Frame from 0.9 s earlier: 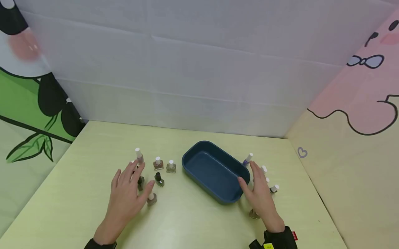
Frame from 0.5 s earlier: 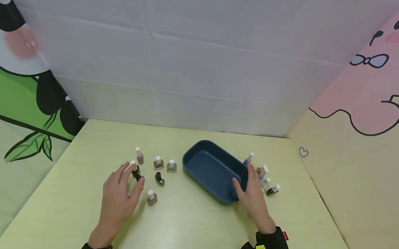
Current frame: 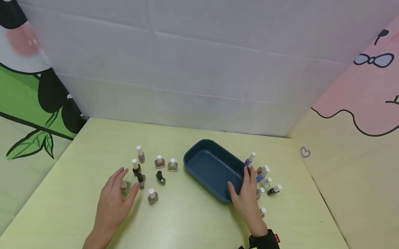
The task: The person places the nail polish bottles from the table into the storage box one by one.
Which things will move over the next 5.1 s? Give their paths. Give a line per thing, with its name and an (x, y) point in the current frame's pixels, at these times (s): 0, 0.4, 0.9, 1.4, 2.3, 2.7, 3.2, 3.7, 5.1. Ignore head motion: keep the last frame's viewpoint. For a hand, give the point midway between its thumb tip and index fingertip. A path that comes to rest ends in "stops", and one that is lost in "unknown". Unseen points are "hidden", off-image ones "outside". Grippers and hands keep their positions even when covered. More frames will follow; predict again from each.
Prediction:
taupe nail polish bottle with white cap: (125, 186) (125, 186) (125, 185) (125, 185) (125, 185) (123, 182) (124, 177) (128, 173) (167, 158)
left hand: (129, 177) (123, 178) (122, 181) (121, 182) (122, 181) (121, 178) (121, 172) (126, 168) (165, 157)
right hand: (232, 174) (235, 174) (241, 175) stops

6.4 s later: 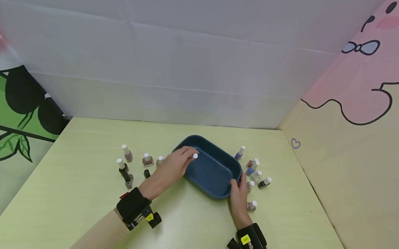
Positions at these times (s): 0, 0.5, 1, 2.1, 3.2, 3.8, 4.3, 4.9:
taupe nail polish bottle with white cap: (195, 156) (204, 160) (210, 168) (211, 176) (209, 179) (205, 175) stops
left hand: (191, 157) (195, 161) (200, 167) (203, 174) (203, 177) (204, 174) (201, 173) (186, 177)

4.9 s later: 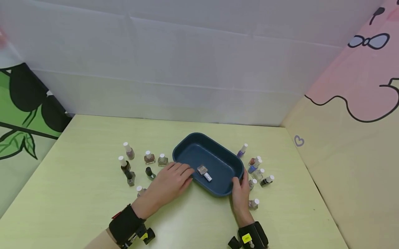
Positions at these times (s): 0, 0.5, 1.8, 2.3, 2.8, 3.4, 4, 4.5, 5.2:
mauve nail polish bottle with white cap: (140, 190) (140, 190) (140, 190) (141, 191) (141, 191) (142, 190) (146, 187) (157, 182) (174, 168)
left hand: (188, 175) (170, 178) (144, 186) (144, 189) (143, 191) (144, 189) (149, 188) (159, 183) (176, 169)

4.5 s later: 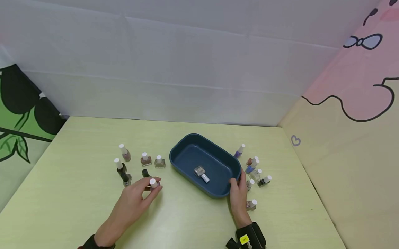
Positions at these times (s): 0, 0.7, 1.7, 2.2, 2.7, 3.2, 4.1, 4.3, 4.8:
mauve nail polish bottle with white cap: (153, 184) (171, 170) (196, 164) stops
left hand: (156, 185) (173, 170) (191, 163) stops

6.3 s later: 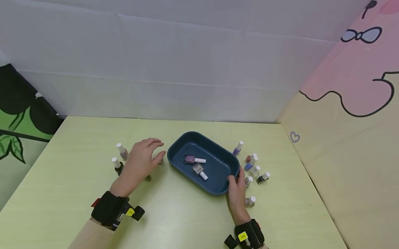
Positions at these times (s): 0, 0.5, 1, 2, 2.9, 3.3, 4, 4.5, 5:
square gray glitter nail polish bottle with white cap: (160, 163) (160, 163) (160, 163) (160, 163) (163, 157) (161, 149) (168, 135) (182, 142) hidden
left hand: (159, 149) (154, 155) (151, 156) (152, 154) (158, 154) (155, 146) (163, 134) (176, 142) (187, 147)

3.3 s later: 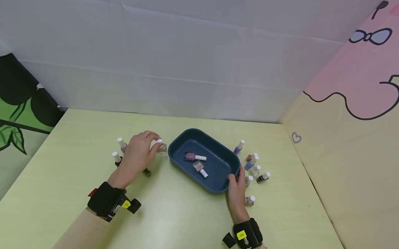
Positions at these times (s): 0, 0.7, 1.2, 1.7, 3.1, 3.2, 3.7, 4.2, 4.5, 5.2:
square gray glitter nail polish bottle with white cap: (161, 146) (169, 132) (183, 139) hidden hidden hidden hidden (195, 153) stops
left hand: (155, 142) (164, 131) (177, 139) (187, 145) (191, 154) (191, 155) (195, 156) (196, 150) (192, 139) (173, 138)

